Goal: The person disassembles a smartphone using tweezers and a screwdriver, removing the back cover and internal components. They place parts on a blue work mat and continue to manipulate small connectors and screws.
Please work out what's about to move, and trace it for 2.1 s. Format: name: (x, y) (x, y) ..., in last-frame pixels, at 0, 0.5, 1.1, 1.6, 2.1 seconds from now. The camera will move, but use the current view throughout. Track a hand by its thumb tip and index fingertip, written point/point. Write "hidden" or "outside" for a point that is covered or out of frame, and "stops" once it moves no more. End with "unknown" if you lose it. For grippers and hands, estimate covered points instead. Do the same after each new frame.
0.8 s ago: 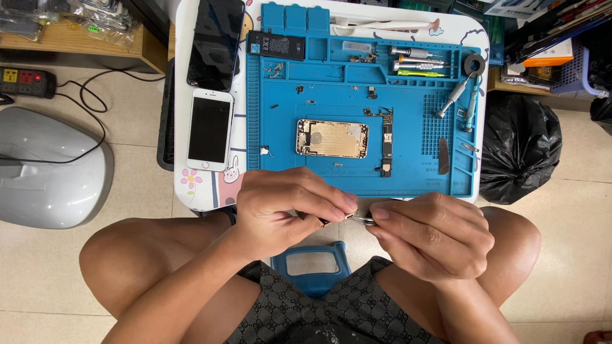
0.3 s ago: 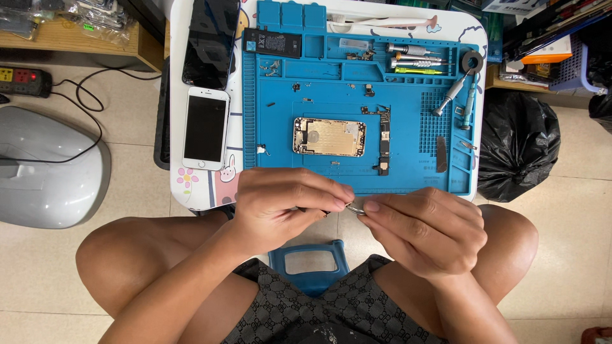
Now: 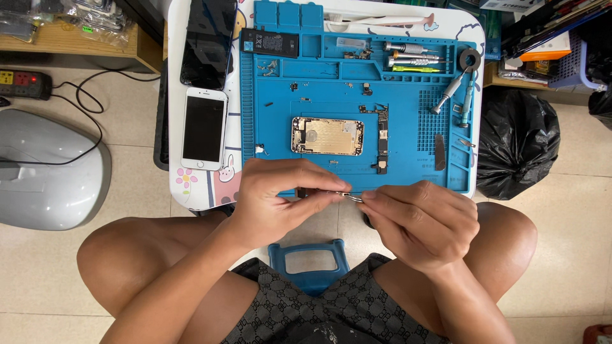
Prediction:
metal tweezers: (356, 199) (358, 174) (352, 168) (355, 166) (362, 198)
small black phone component: (318, 193) (324, 172) (318, 166) (319, 168) (325, 185)
left hand: (346, 192)/(349, 186) (342, 185)/(340, 154) (335, 176)/(333, 151) (337, 177)/(334, 151) (336, 197)/(347, 163)
right hand: (367, 191)/(363, 198) (360, 175)/(359, 175) (350, 172)/(350, 167) (359, 172)/(353, 170) (359, 200)/(363, 195)

